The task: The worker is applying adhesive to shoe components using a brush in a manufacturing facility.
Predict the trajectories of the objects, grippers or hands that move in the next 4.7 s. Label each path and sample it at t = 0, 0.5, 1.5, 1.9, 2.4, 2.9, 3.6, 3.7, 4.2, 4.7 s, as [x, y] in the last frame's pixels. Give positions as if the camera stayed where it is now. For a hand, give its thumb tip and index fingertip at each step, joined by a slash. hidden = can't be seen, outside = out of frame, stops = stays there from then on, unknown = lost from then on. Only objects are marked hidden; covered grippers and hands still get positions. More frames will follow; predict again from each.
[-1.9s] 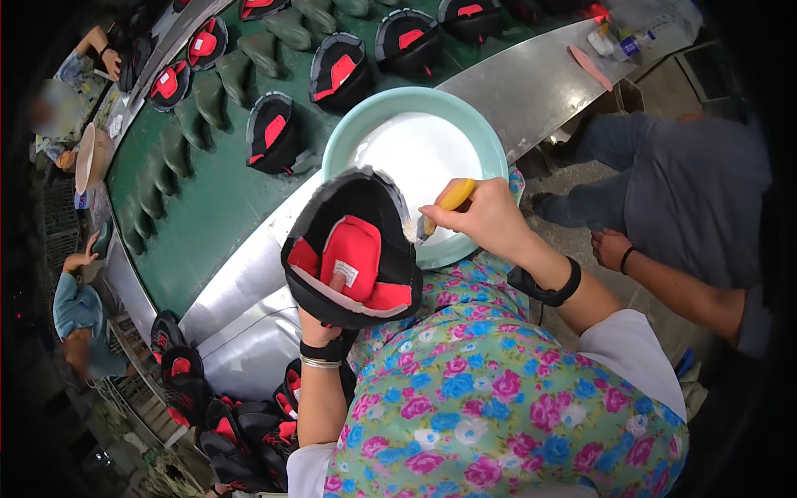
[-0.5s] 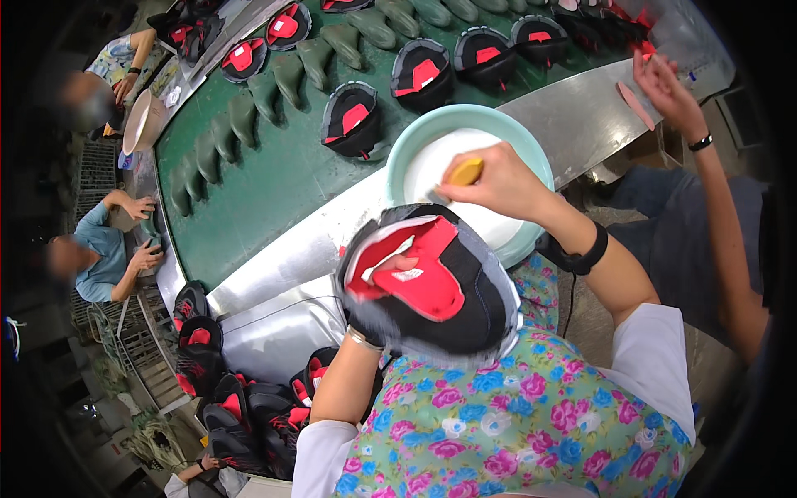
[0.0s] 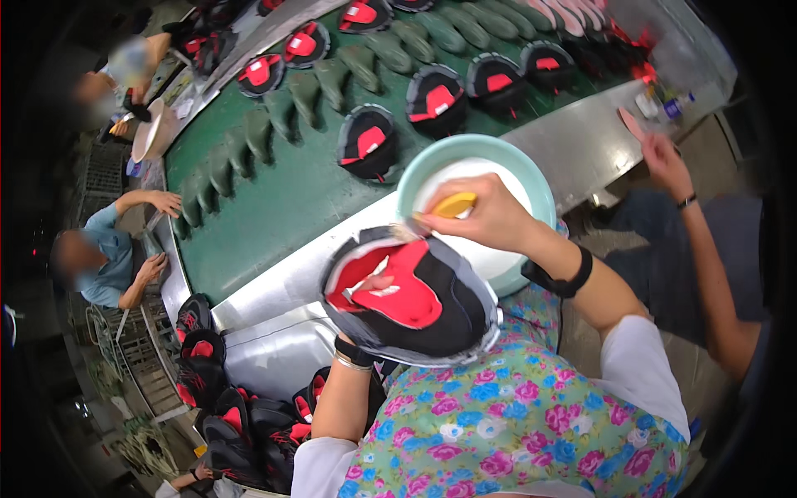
yellow-handled brush: [438, 213] [476, 204] [473, 204] [483, 206] [477, 221] [474, 241] [385, 307] [371, 321] [455, 239] [444, 239]
black and red shoe upper: [408, 294] [300, 198] [325, 165] stops
black and red shoe upper: hidden hidden [217, 450] [217, 450] [181, 454] [253, 307] [321, 245] [313, 274] [362, 355] [352, 314]
black and red shoe upper: hidden hidden hidden hidden hidden [305, 341] [270, 343] stops
left hand: [373, 275]/[375, 250] [291, 224]/[291, 212] [239, 436]/[201, 439] [252, 454]/[213, 446] [186, 465]/[168, 457] [240, 321]/[240, 327] [303, 308]/[292, 270] [343, 332]/[339, 306] [350, 370]/[348, 358] [333, 331]/[334, 319]
right hand: [434, 224]/[438, 216] [475, 193]/[481, 200] [448, 173]/[445, 177] [454, 179]/[452, 181] [456, 192]/[451, 199] [451, 222]/[448, 225] [385, 320]/[356, 286] [370, 335]/[342, 303] [441, 232]/[448, 231] [442, 244]/[444, 234]

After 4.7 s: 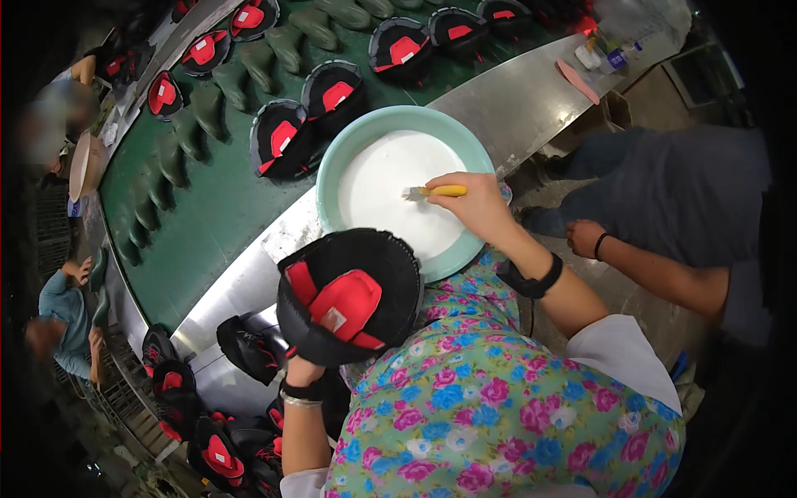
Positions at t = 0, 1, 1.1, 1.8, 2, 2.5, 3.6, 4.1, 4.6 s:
yellow-handled brush: [435, 192] [403, 273] [401, 248] [311, 252] [378, 216] [410, 198] [371, 237] [324, 281] [286, 356]
black and red shoe upper: [350, 295] [312, 253] [308, 257] [364, 299] [346, 297] [214, 266] [223, 186] stops
black and red shoe upper: [250, 347] [250, 347] [250, 347] [250, 347] [250, 347] [250, 347] [250, 347] [240, 338] [268, 261]
left hand: [326, 320]/[323, 305] [305, 287]/[293, 271] [296, 290]/[290, 269] [329, 287]/[340, 263] [297, 294]/[312, 279] [216, 294]/[218, 278] unknown
right hand: [434, 198]/[434, 187] [395, 281]/[407, 272] [395, 257]/[406, 251] [314, 267]/[309, 254] [370, 208]/[386, 212] [407, 181]/[415, 186] [372, 201]/[381, 229] [298, 272]/[290, 265] [279, 362]/[257, 346]

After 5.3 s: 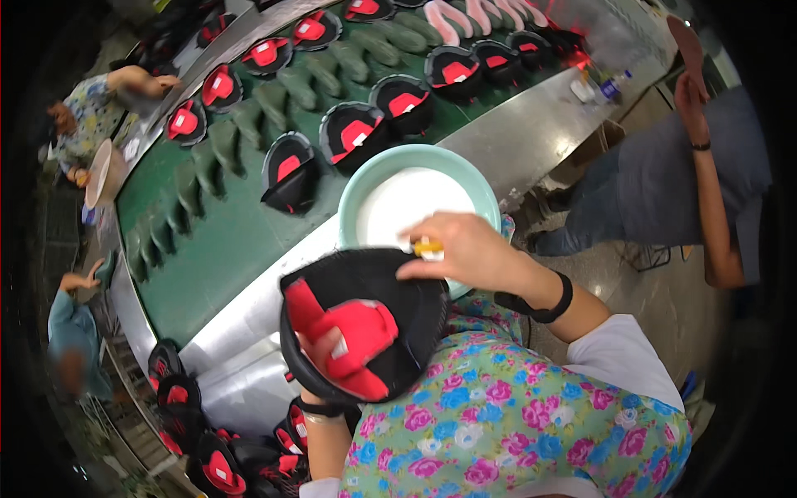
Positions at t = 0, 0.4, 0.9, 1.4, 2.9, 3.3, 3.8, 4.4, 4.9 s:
yellow-handled brush: [426, 248] [463, 216] [441, 225] [418, 240] [306, 338] [395, 267] [396, 247] [382, 261] [343, 301]
black and red shoe upper: [361, 324] [397, 400] [366, 317] [366, 304] [361, 363] [353, 349] [235, 222] [245, 216] [245, 216]
black and red shoe upper: [337, 426] [337, 426] [337, 426] [337, 426] [337, 426] [337, 426] [337, 426] [337, 426] [247, 405]
left hand: [333, 353]/[328, 332] [387, 400]/[402, 377] [350, 346]/[335, 319] [352, 328]/[340, 307] [329, 326]/[329, 308] [317, 349]/[317, 324] [243, 247]/[230, 241] [258, 463]/[242, 449] [231, 416]/[218, 403]
right hand: [408, 274]/[410, 241] [456, 209]/[459, 206] [441, 229]/[441, 217] [413, 249]/[415, 237] [320, 347]/[309, 333] [386, 261]/[399, 266] [394, 224]/[403, 233] [371, 228]/[366, 240] [324, 284]/[317, 283]

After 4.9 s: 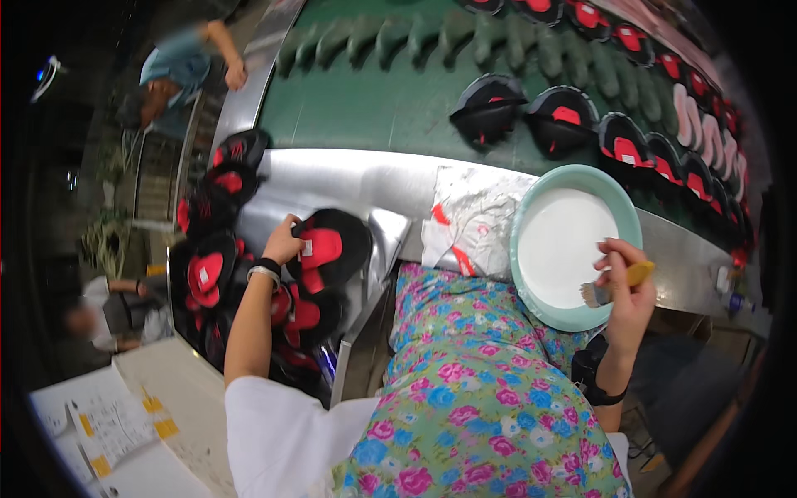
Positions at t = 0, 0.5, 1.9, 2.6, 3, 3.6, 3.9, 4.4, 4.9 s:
yellow-handled brush: [618, 283] [498, 267] [569, 263] [544, 303] [573, 254] [539, 253] [572, 275] [545, 258] [517, 267]
black and red shoe upper: [330, 249] [517, 169] [487, 276] [465, 232] [451, 231] [472, 283] [416, 197] [431, 109] [431, 109]
left hand: [304, 246]/[301, 224] [464, 201]/[455, 171] [468, 287]/[478, 258] [438, 252]/[443, 227] [416, 229]/[424, 207] [453, 252]/[464, 269] [379, 189]/[405, 182] [405, 152]/[410, 146] [291, 283]/[279, 268]
right hand: [617, 257]/[608, 249] [501, 268]/[497, 226] [567, 272]/[576, 258] [542, 302]/[545, 304] [566, 254]/[569, 253] [532, 256]/[535, 252] [582, 266]/[577, 271] [556, 250]/[552, 251] [523, 238]/[510, 247]

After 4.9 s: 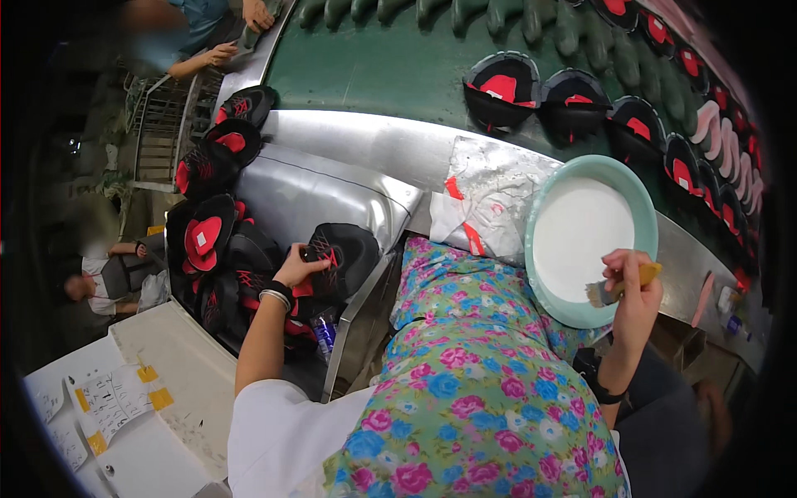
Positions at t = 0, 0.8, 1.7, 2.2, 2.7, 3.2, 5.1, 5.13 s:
yellow-handled brush: [623, 284] [523, 293] [587, 265] [586, 238] [554, 313] [594, 248] [541, 243] [540, 247]
black and red shoe upper: [339, 259] [517, 187] [439, 292] [490, 255] [488, 204] [459, 225] [439, 66] [439, 66]
black and red shoe upper: [311, 299] [311, 299] hidden hidden hidden hidden [266, 258] [268, 258]
left hand: [325, 264]/[307, 244] [452, 228]/[464, 197] [401, 286]/[418, 263] [448, 251]/[461, 230] [455, 213]/[464, 192] [446, 205]/[469, 206] [260, 269]/[253, 258] [261, 263]/[258, 250]
right hand: [633, 257]/[618, 263] [497, 299]/[519, 282] [583, 265]/[587, 263] [591, 254]/[596, 246] [557, 304]/[561, 307] [586, 260]/[590, 245] [559, 203]/[541, 215] [554, 205]/[537, 216]

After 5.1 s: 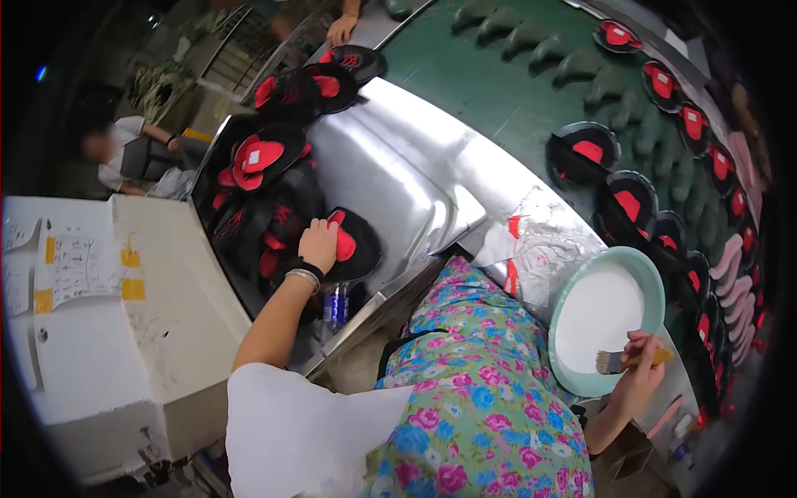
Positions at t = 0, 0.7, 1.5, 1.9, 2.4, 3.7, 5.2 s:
yellow-handled brush: [633, 360] [591, 325] [598, 345] [592, 339] [616, 314] [592, 296] [604, 302]
black and red shoe upper: [346, 244] [512, 172] [552, 282] [493, 314] [539, 308] [527, 301] [504, 93]
left hand: [331, 244]/[332, 229] [460, 165]/[462, 153] [469, 285]/[494, 255] [453, 297]/[478, 272] [506, 289]/[525, 266] [530, 243]/[549, 255] [313, 148]/[308, 133]
right hand: [656, 336]/[640, 337] [575, 305]/[601, 282] [585, 337]/[594, 327] [591, 339]/[593, 339] [607, 321]/[618, 311] [592, 309]/[595, 289] [637, 275]/[616, 277]

